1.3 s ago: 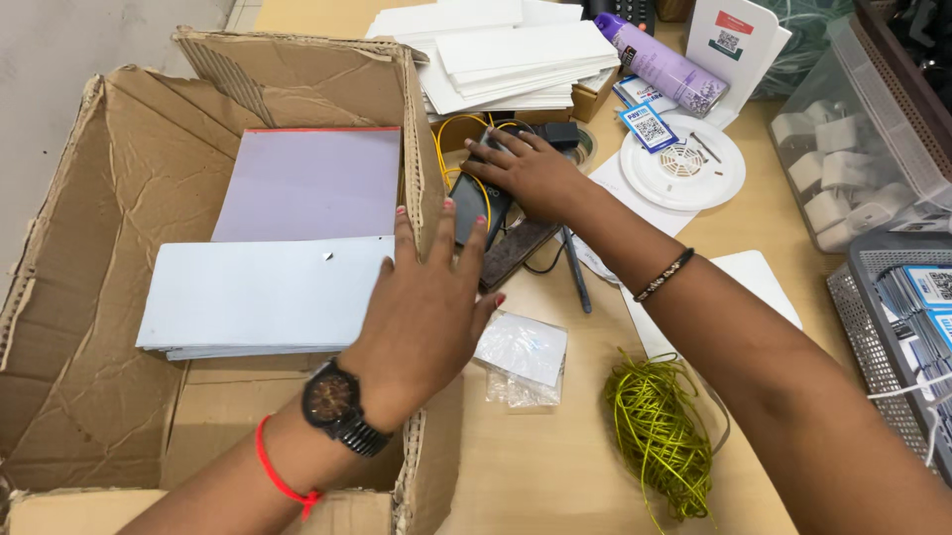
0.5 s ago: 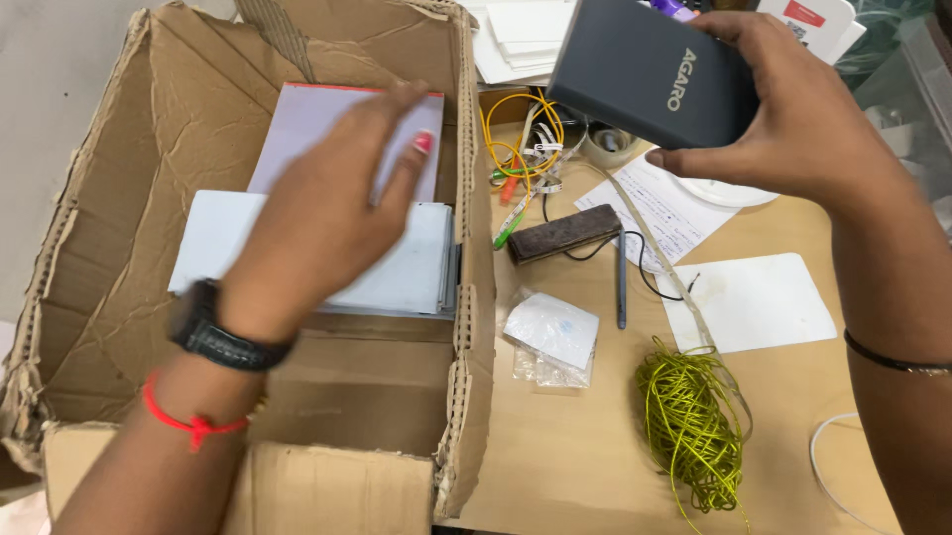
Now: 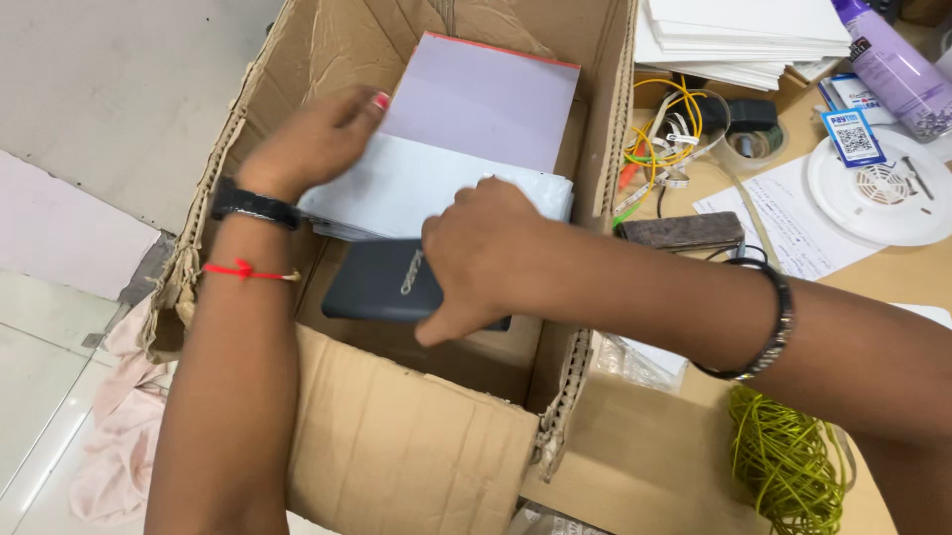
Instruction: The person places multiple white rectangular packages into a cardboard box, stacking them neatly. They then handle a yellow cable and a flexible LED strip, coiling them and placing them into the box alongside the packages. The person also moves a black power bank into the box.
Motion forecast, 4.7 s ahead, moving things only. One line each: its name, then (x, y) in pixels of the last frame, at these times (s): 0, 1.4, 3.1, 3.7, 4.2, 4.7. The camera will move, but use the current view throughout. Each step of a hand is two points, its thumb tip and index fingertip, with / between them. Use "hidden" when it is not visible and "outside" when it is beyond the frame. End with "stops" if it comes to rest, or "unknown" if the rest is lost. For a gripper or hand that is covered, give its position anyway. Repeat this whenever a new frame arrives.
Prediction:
black AGARO power bank: (409, 282) (470, 336) stops
yellow cable with green connectors: (663, 126) (660, 126) outside outside outside outside
left hand: (381, 112)/(381, 98) (438, 252)/(519, 177) (933, 136)/(919, 131) (907, 180)/(843, 183) outside outside/(915, 268)
right hand: (437, 337)/(473, 263) (650, 179)/(663, 147) unknown

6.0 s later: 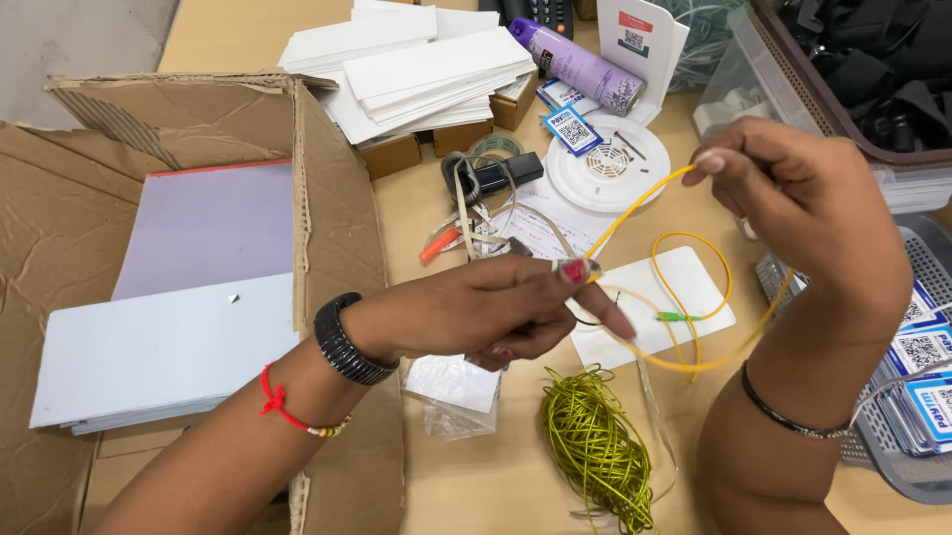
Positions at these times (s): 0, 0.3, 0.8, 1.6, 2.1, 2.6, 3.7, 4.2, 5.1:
yellow cable with green connectors: (647, 201) (505, 78) (651, 233) (623, 256) (411, 165) (561, 265) (462, 192) (591, 290) (404, 261)
left hand: (568, 276)/(607, 322) (420, 123)/(456, 79) (574, 278)/(566, 320) (571, 286)/(602, 268) (380, 114)/(395, 56) (574, 254)/(624, 307) (418, 112)/(496, 99) (584, 263)/(612, 327) (395, 190)/(411, 230)
right hand: (691, 169)/(691, 180) (628, 203)/(615, 181) (638, 230)/(647, 211) (639, 222)/(656, 202) (535, 297)/(528, 258) (630, 212)/(622, 192) (583, 248)/(561, 218) (593, 264)/(607, 242) (485, 260)/(465, 232)

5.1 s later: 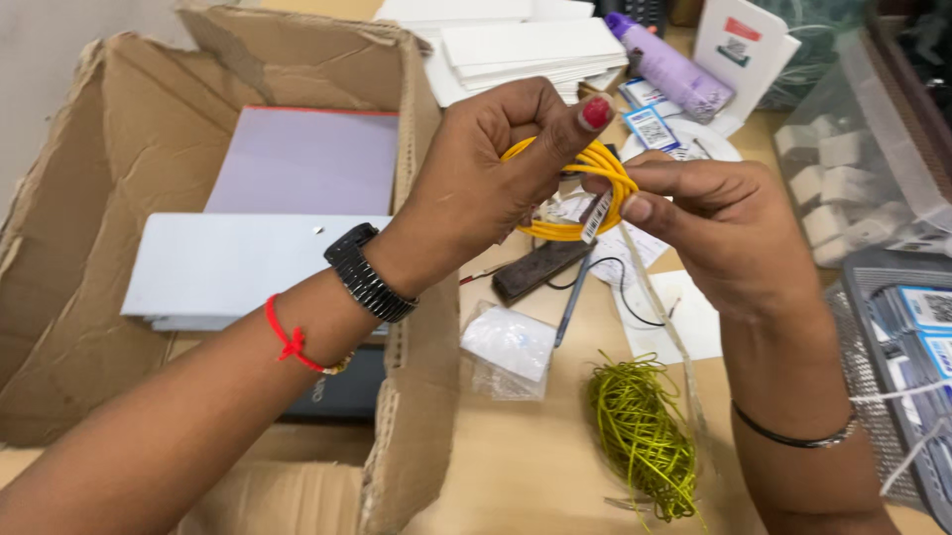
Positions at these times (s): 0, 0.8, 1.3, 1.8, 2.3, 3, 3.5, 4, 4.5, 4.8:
yellow cable with green connectors: (568, 187) (210, 360) (219, 357) (228, 354) (209, 329) stops
dark brown rectangular block: (538, 267) (538, 267) (538, 267) (538, 267) (555, 258) (564, 253) (192, 371) (221, 362) stops
white flexible LED strip: (654, 297) (654, 297) (654, 297) (654, 297) (654, 297) (654, 297) (654, 297) (654, 297) (592, 201) (622, 157)
left hand: (594, 110)/(573, 162) (184, 177)/(163, 161) (244, 199)/(209, 188) (267, 208)/(240, 194) (348, 199)/(341, 179) (396, 181)/(434, 179) (110, 146)/(137, 148) (276, 221)/(271, 203) (398, 262)/(412, 216) (509, 253)/(520, 210)
right hand: (631, 208)/(611, 179) (253, 382)/(262, 375) (210, 399)/(210, 388) (255, 408)/(207, 412) (599, 233)/(580, 212) (582, 298)/(572, 221) (234, 379)/(184, 403) (439, 248)/(413, 230) (588, 219)/(612, 198) (621, 170)/(615, 176)

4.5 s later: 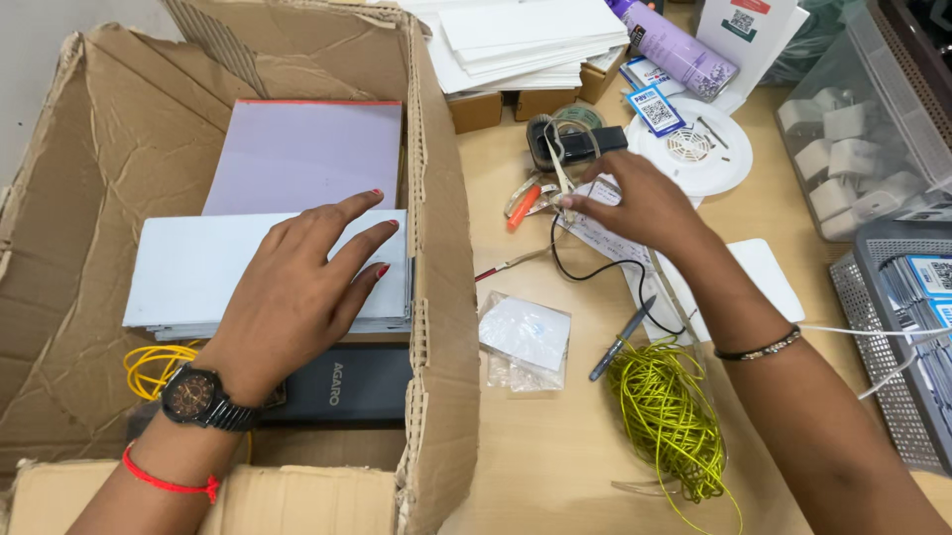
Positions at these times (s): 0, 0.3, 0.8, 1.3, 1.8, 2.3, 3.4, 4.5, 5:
white flexible LED strip: (570, 190) (593, 144) (799, 165) (660, 168) (611, 203) (592, 157) (613, 205) (605, 210) (632, 184)
left hand: (378, 269)/(389, 220) (494, 251)/(502, 206) (635, 212)/(621, 208) (470, 65)/(505, 73) (606, 127)/(630, 187) (413, 38)/(501, 100) (565, 93)/(649, 137) (568, 95)/(601, 136) (583, 100)/(638, 196)
right hand: (568, 208)/(589, 185) (597, 156)/(591, 163) outside/(926, 121) (900, 134)/(871, 181) (667, 221)/(656, 216) (822, 134)/(793, 157) (682, 213)/(659, 224) (656, 315)/(629, 295) (689, 214)/(662, 211)

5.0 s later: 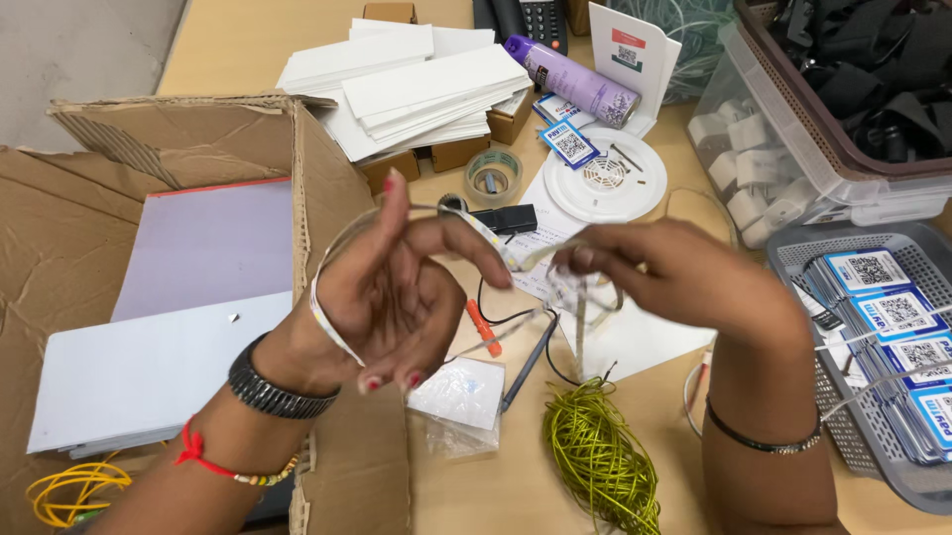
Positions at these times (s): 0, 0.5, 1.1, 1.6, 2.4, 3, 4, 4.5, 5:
white flexible LED strip: (506, 260) (540, 171) (530, 122) (498, 208) (605, 162) (410, 230) (575, 305) (435, 267) (386, 224)
left hand: (408, 210)/(485, 291) (312, 201)/(336, 155) (65, 140)/(51, 107) unknown
right hand: (583, 271)/(563, 267) (799, 140)/(762, 157) (939, 138)/(913, 127) (763, 194)/(800, 126) (815, 96)/(777, 123) (570, 304)/(557, 307) (640, 259)/(635, 258) (524, 319)/(505, 333) (502, 316)/(465, 324)

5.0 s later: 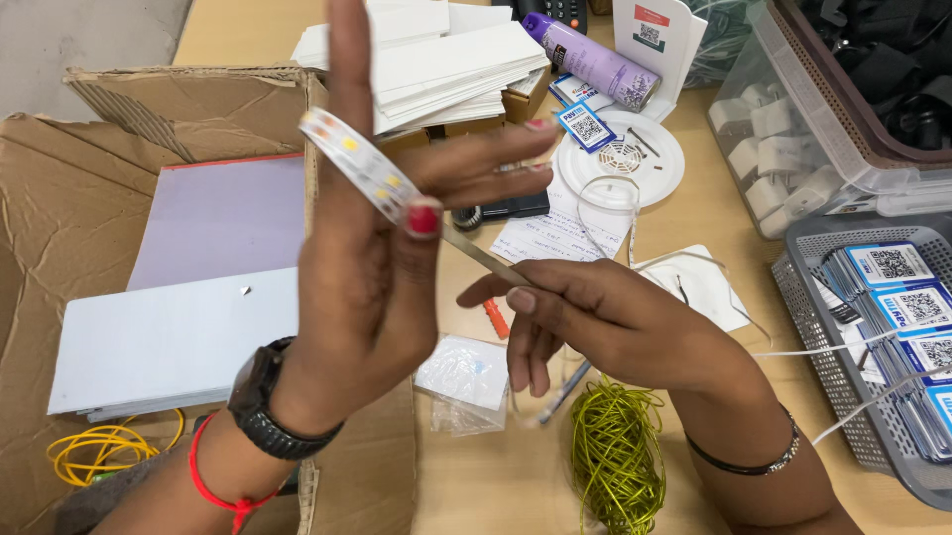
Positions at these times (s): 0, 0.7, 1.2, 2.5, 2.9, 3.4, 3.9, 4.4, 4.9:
white flexible LED strip: (402, 201) (489, 243) (484, 132) (528, 232) (534, 258) (380, 175) (438, 179) (404, 146) (419, 129)
left hand: (449, 223)/(379, 57) (461, 245)/(428, 223) (283, 136)/(238, 136) (499, 241)/(543, 320) (505, 237)/(579, 311) (309, 120)/(319, 2) (476, 230)/(472, 106) (421, 183)/(367, 179) (260, 107)/(211, 110)
right hand: (516, 301)/(477, 308) (579, 286)/(573, 256) (775, 185)/(769, 175) (587, 275)/(554, 218) (564, 226)/(544, 196) (503, 328)/(486, 311) (591, 290)/(569, 315) (599, 267)/(599, 234) (705, 264)/(689, 251)

